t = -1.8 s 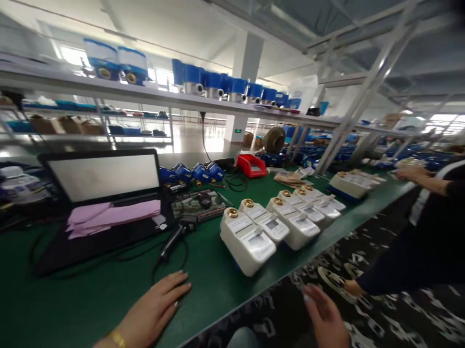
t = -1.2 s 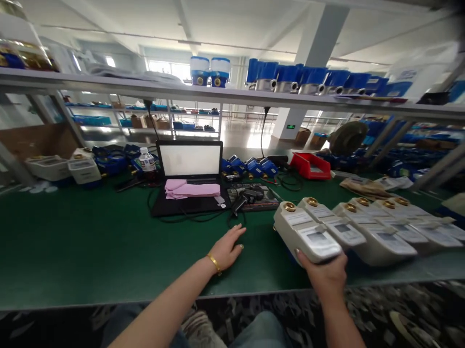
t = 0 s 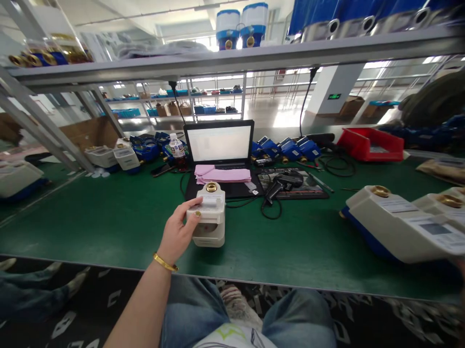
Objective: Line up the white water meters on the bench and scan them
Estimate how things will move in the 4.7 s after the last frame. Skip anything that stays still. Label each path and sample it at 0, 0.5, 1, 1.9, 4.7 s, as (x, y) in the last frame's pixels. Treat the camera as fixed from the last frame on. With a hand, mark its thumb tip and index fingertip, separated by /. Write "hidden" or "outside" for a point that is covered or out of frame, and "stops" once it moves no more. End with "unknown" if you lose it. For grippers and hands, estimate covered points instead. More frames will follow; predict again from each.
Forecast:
white water meter: (209, 216) (215, 214) (212, 213) (210, 213) (106, 217)
white water meter: (401, 228) (369, 237) (336, 247) (243, 212) (145, 211)
white water meter: (447, 213) (447, 213) (447, 213) (447, 213) (247, 233)
left hand: (201, 211)/(203, 200) (201, 209)/(203, 200) (202, 206)/(203, 195) (202, 208)/(202, 195) (261, 299)/(235, 234)

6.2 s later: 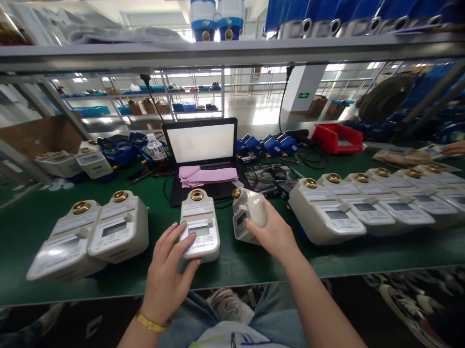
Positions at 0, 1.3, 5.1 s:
white water meter: (199, 225) (198, 214) (77, 231)
white water meter: (248, 215) (237, 222) (129, 221)
left hand: (194, 257)/(196, 239) (227, 242)/(227, 217) (110, 238)/(110, 219)
right hand: (245, 223)/(261, 201) (266, 226)/(247, 214) unknown

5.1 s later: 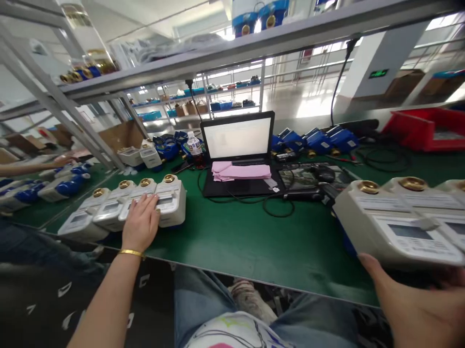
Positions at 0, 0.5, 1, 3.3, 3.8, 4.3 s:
white water meter: hidden hidden (259, 233) (194, 207) stops
black handheld barcode scanner: hidden hidden hidden (161, 260) (63, 292) (99, 272)
left hand: (158, 210)/(158, 197) (156, 213)/(156, 199) (157, 215)/(157, 199) (126, 295)/(132, 279) (101, 331)/(105, 317) (115, 327)/(122, 313)

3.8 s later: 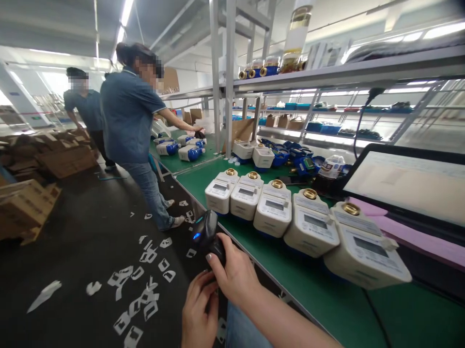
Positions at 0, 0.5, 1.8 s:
black handheld barcode scanner: (208, 237) (237, 242) (317, 289)
left hand: (213, 292)/(219, 284) (220, 298)/(229, 291) (256, 302)/(264, 296)
right hand: (213, 254)/(216, 236) (240, 261)/(242, 241) (331, 324)/(320, 288)

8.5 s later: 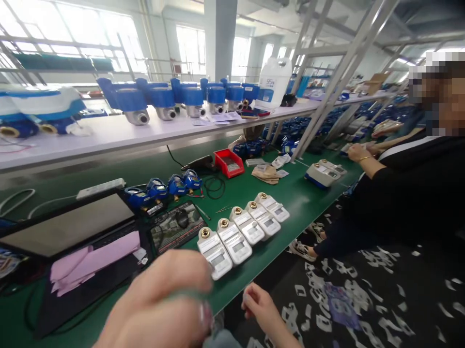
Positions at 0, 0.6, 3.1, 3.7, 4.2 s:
left hand: (187, 297)/(202, 294) (223, 276)/(223, 255) (264, 219)/(259, 214) (277, 220)/(271, 213) (269, 210)/(268, 212)
right hand: (242, 294)/(246, 300) (247, 265)/(237, 243) (299, 193)/(294, 189) (286, 207)/(281, 204) (279, 199)/(279, 203)

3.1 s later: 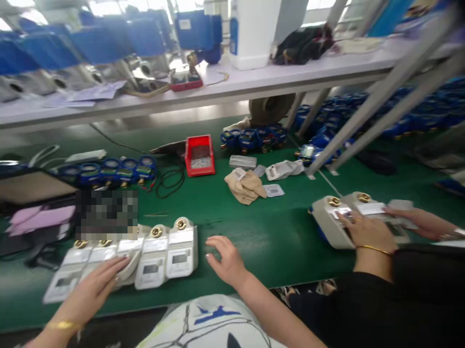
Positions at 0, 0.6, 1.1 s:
left hand: (118, 275)/(130, 261) (152, 279)/(155, 264) (155, 259)/(159, 258)
right hand: (210, 256)/(205, 245) (186, 264)/(185, 254) (184, 247)/(186, 250)

